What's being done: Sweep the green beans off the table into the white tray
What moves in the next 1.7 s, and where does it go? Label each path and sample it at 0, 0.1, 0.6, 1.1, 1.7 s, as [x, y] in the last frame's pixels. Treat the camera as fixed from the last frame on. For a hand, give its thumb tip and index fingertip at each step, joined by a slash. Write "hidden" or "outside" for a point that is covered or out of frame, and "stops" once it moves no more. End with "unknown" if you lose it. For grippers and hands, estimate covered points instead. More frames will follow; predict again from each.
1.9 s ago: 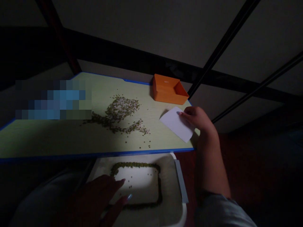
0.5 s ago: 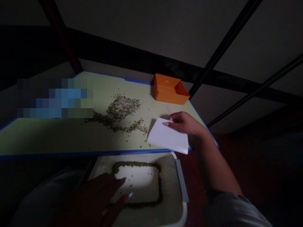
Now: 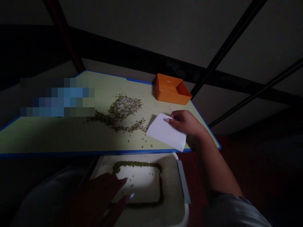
white plastic scraper: [167, 132] [166, 132] [155, 131] [148, 129] [147, 135]
right hand: [165, 120]/[172, 125] [163, 120]/[171, 125] [153, 119]/[161, 123] [144, 119]/[155, 121] [139, 126]/[151, 127]

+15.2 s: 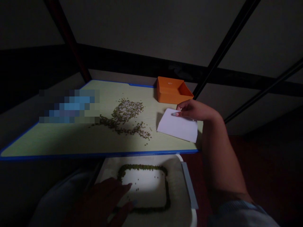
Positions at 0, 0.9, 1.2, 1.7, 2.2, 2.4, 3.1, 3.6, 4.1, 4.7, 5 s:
white plastic scraper: [178, 125] [176, 127] [172, 126] [174, 121] [174, 116] [166, 115] [163, 118] [168, 124] [169, 130] stops
left hand: [125, 206]/[129, 188] [126, 207]/[128, 188] [126, 205]/[129, 188] [128, 204]/[129, 187] [130, 204]/[131, 185] [134, 202]/[133, 179] [124, 208]/[129, 189] [132, 203]/[134, 182] [126, 207]/[127, 190] [130, 206]/[129, 188] [127, 207]/[127, 188]
right hand: [173, 117]/[181, 117] [172, 119]/[180, 118] [167, 117]/[176, 118] [174, 112]/[179, 114] [172, 107]/[176, 109] [164, 106]/[164, 107] [157, 107]/[156, 108] [161, 114]/[161, 116] [163, 120]/[166, 122] [167, 124]/[173, 123] [165, 123]/[173, 123]

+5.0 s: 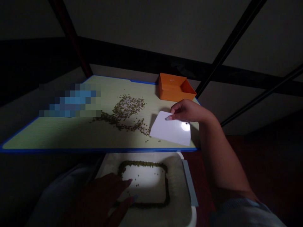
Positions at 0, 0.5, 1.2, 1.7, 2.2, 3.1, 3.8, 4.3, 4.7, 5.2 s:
white plastic scraper: [170, 129] [168, 128] [166, 128] [163, 129] [161, 133] [158, 134] [165, 112] [161, 121] [160, 124] [161, 125]
right hand: [167, 120]/[174, 120] [164, 120]/[171, 119] [162, 120]/[167, 120] [157, 122]/[166, 122] [154, 125]/[162, 125] [150, 126]/[157, 126] [163, 102]/[169, 105] [155, 112]/[163, 114] [155, 114]/[163, 116] [156, 115]/[165, 117]

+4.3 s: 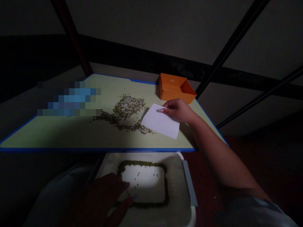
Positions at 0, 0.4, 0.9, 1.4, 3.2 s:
white plastic scraper: [161, 121] [161, 124] [161, 126] [164, 120] [169, 108]
right hand: [156, 112]/[163, 114] [156, 115]/[164, 116] [156, 115]/[166, 117] [160, 109]/[169, 112] [171, 99]/[172, 101]

